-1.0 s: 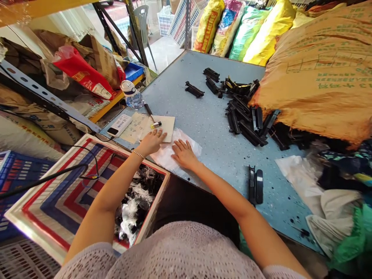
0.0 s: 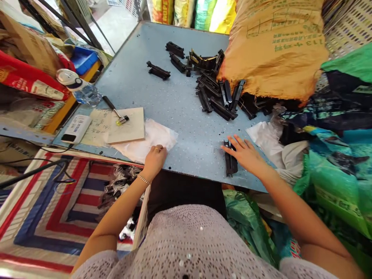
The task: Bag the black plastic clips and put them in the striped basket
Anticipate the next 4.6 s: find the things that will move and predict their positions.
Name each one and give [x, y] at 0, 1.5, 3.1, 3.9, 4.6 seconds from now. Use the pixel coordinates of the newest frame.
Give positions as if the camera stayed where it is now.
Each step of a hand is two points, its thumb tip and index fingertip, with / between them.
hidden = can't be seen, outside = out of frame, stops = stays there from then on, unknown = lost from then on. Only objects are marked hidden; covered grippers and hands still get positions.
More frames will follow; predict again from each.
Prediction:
black plastic clip: [231, 159] [181, 142] hidden hidden hidden
pile of black plastic clips: [214, 87] [214, 87] [214, 87] [212, 84] [208, 105]
left hand: [165, 152]/[165, 151] [170, 154]/[175, 141] [144, 191]/[142, 189] [182, 51]/[176, 43] [184, 97]/[184, 90]
right hand: [241, 153]/[225, 148] [182, 145]/[181, 143] [181, 159]/[180, 157] unknown

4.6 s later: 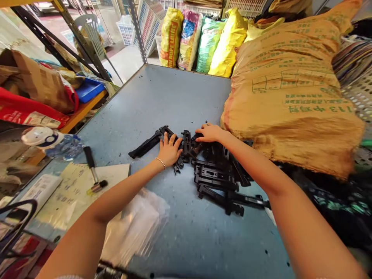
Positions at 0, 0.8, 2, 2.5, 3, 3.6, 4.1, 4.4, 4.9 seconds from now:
black plastic clip: [146, 144] [158, 205] [186, 262] outside outside stops
black plastic clip: [221, 201] [221, 201] [227, 207] outside [158, 249] [174, 275] outside outside outside
black plastic clip: [250, 201] [250, 201] [250, 201] [250, 201] [265, 181] [188, 209] [169, 221] [170, 223] [176, 246]
black plastic clip: hidden hidden [226, 207] [226, 207] [226, 207] [226, 207] [226, 207] [221, 195] outside
pile of black plastic clips: [210, 159] [217, 172] [220, 160] stops
left hand: [181, 150]/[182, 140] [166, 213]/[162, 193] [193, 260]/[183, 225] unknown
right hand: [196, 141]/[196, 135] [214, 215]/[209, 201] [228, 211]/[227, 201] [206, 274]/[199, 267] [244, 223]/[236, 212] outside/[212, 262] outside [215, 189]/[215, 188] [211, 274]/[205, 264]

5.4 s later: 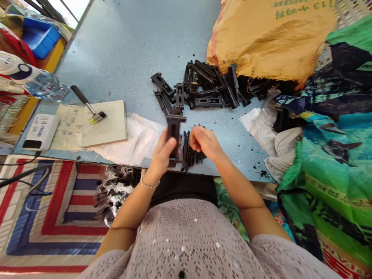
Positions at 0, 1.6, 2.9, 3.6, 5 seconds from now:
black plastic clip: [173, 138] [173, 152] stops
black plastic clip: [163, 103] [153, 143] [160, 150] [163, 135] [155, 157]
left hand: [175, 138]/[178, 136] [157, 139]/[151, 123] [135, 155]/[148, 148] [130, 149]/[132, 148] [137, 163]/[135, 143]
right hand: [188, 136]/[187, 146] [157, 146]/[167, 154] [174, 148]/[164, 140] [160, 145]/[160, 148] [160, 154]/[156, 164]

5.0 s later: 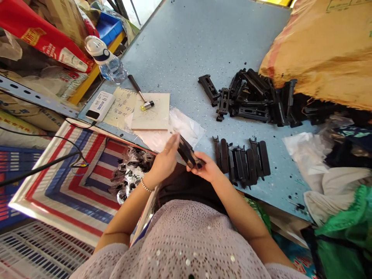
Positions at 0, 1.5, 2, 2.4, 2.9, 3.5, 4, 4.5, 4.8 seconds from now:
black plastic clip: [239, 166] [239, 166] [239, 166] [239, 166] [239, 166] [229, 161] [210, 152] [195, 138] [192, 162]
black plastic clip: [222, 155] [214, 150] [190, 140] [196, 149] [196, 144] hidden hidden hidden hidden
clear plastic bag: hidden hidden hidden [186, 136] [194, 141] hidden hidden hidden hidden
left hand: [171, 154]/[177, 134] [187, 153]/[188, 150] [187, 148]/[178, 145] [176, 145]/[183, 136] [196, 174]/[207, 160] [153, 187]/[149, 188] [167, 137]/[165, 139] [171, 145]/[172, 144] [172, 148]/[178, 132]
right hand: [196, 151]/[189, 160] [228, 156]/[223, 144] [194, 148]/[190, 149] [204, 156]/[200, 153] [198, 157]/[197, 151] [236, 171]/[238, 165] [209, 162]/[206, 155] [192, 147]/[191, 147] [198, 168]/[192, 170]

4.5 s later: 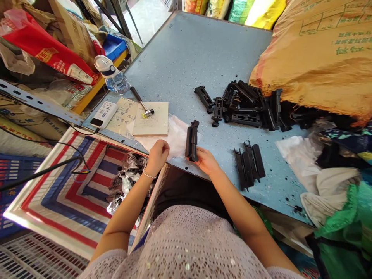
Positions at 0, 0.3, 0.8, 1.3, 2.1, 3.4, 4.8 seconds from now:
black plastic clip: [257, 160] [257, 160] [257, 160] [257, 160] [257, 160] [257, 160] [223, 149]
black plastic clip: [245, 167] [245, 167] [245, 167] [243, 173] [175, 144] [191, 154] hidden
black plastic clip: [192, 141] [190, 164] [173, 162] hidden hidden hidden hidden
clear plastic bag: hidden [176, 150] [167, 161] hidden hidden hidden hidden
left hand: [170, 149]/[170, 148] [170, 152]/[176, 136] [169, 189]/[179, 182] [157, 180]/[155, 178] [174, 150]/[168, 150] [189, 174]/[205, 165] [162, 165]/[162, 163]
right hand: [190, 150]/[189, 150] [195, 170]/[190, 173] [193, 184]/[184, 177] [242, 165]/[232, 161] [181, 150]/[177, 149] [194, 157]/[198, 146] [224, 157]/[229, 147]

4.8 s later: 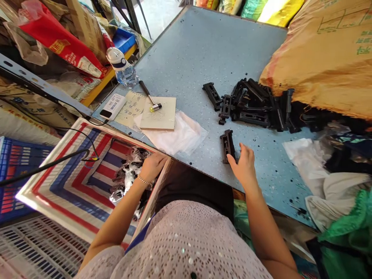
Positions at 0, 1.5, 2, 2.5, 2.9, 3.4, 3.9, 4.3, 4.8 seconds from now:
stack of clear plastic bags: [180, 136] [180, 136] [184, 138] [179, 139] [177, 137] [170, 135] [168, 139] [182, 139] [176, 136]
beige square board: [159, 113] [159, 113] [159, 113] [159, 113] [160, 112] [160, 104] [161, 108] [161, 110] [159, 111]
black plastic clip: [228, 146] [196, 141] [159, 163] hidden hidden hidden hidden hidden hidden
clear plastic bag: hidden [197, 138] [164, 155] hidden hidden hidden hidden hidden hidden
clear plastic bag: hidden hidden hidden hidden hidden hidden [121, 137] [121, 137] [135, 131]
left hand: [167, 160]/[166, 158] [196, 162]/[209, 150] [159, 164]/[164, 157] unknown
right hand: [229, 155]/[235, 145] [200, 152]/[207, 136] [206, 148]/[207, 139] [194, 154]/[192, 155] [191, 154]/[186, 148] [171, 130]/[173, 125] [172, 128]/[177, 122] [185, 130]/[186, 126] [191, 124]/[189, 118]

